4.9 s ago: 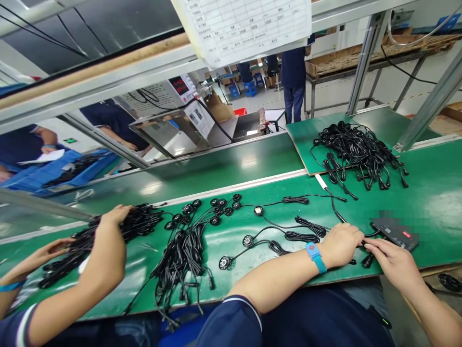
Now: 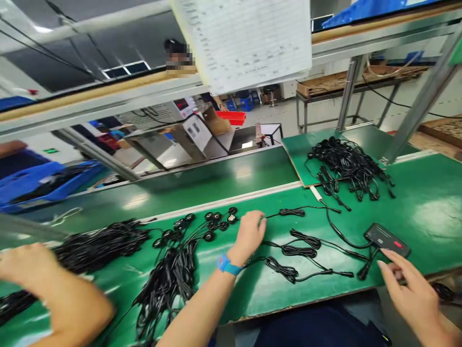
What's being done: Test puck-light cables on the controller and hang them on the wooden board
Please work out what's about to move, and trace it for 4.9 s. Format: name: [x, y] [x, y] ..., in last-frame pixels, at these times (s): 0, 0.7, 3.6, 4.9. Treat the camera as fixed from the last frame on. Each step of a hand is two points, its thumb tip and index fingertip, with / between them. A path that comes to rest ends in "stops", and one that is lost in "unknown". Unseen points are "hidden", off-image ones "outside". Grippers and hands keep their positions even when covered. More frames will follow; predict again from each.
black puck-light cable: [292, 212] [303, 223] stops
small white block: [232, 219] [232, 219] [240, 216] [241, 215]
left hand: [265, 222]/[267, 220] [347, 262]/[340, 263] [245, 218]/[238, 215] [243, 218]/[239, 217]

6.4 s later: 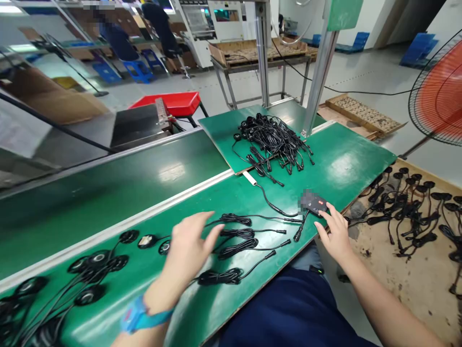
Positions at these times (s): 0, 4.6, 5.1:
small white block: [147, 240] hidden [222, 206]

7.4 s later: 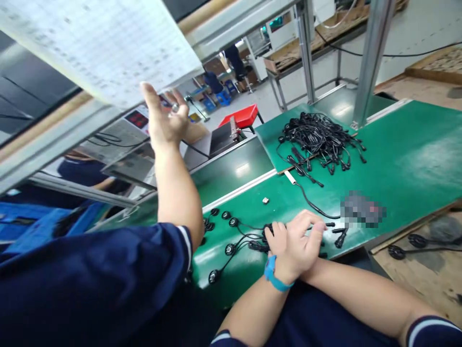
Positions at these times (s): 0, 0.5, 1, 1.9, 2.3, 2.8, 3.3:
black puck-light cable: hidden hidden hidden [319, 199] [306, 200] [286, 224] [288, 229]
black puck-light cable: hidden hidden hidden [319, 201] [307, 203] [287, 225] [287, 230]
black puck-light cable: [258, 246] [258, 246] [288, 227] [322, 205] [306, 209] [267, 237] [269, 238]
black puck-light cable: hidden hidden hidden [323, 206] [310, 210] [284, 232] [284, 237]

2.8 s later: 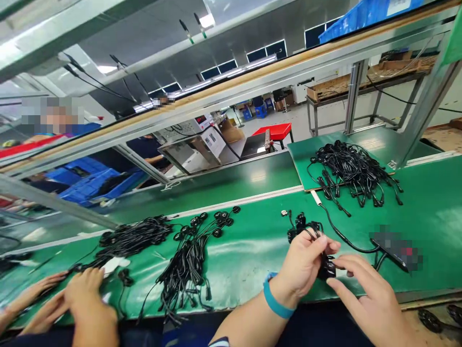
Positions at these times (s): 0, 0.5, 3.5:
black puck-light cable: [312, 241] [308, 246] outside
black puck-light cable: [312, 243] [306, 247] [291, 244]
black puck-light cable: [313, 245] [306, 250] [291, 251]
black puck-light cable: [315, 248] [307, 253] [291, 253]
left hand: [328, 237]/[325, 242] [321, 252]/[322, 257] [293, 259]/[296, 261]
right hand: [335, 279]/[334, 266] [342, 268]/[337, 268] outside

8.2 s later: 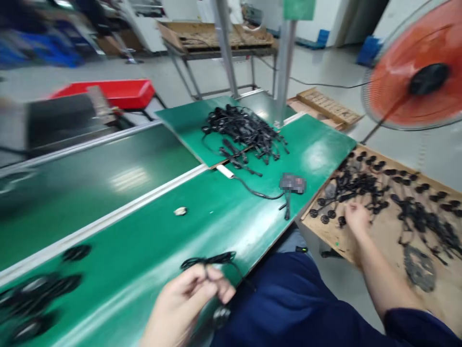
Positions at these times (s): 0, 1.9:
left hand: [221, 279]/[218, 282] [212, 266]/[219, 270]

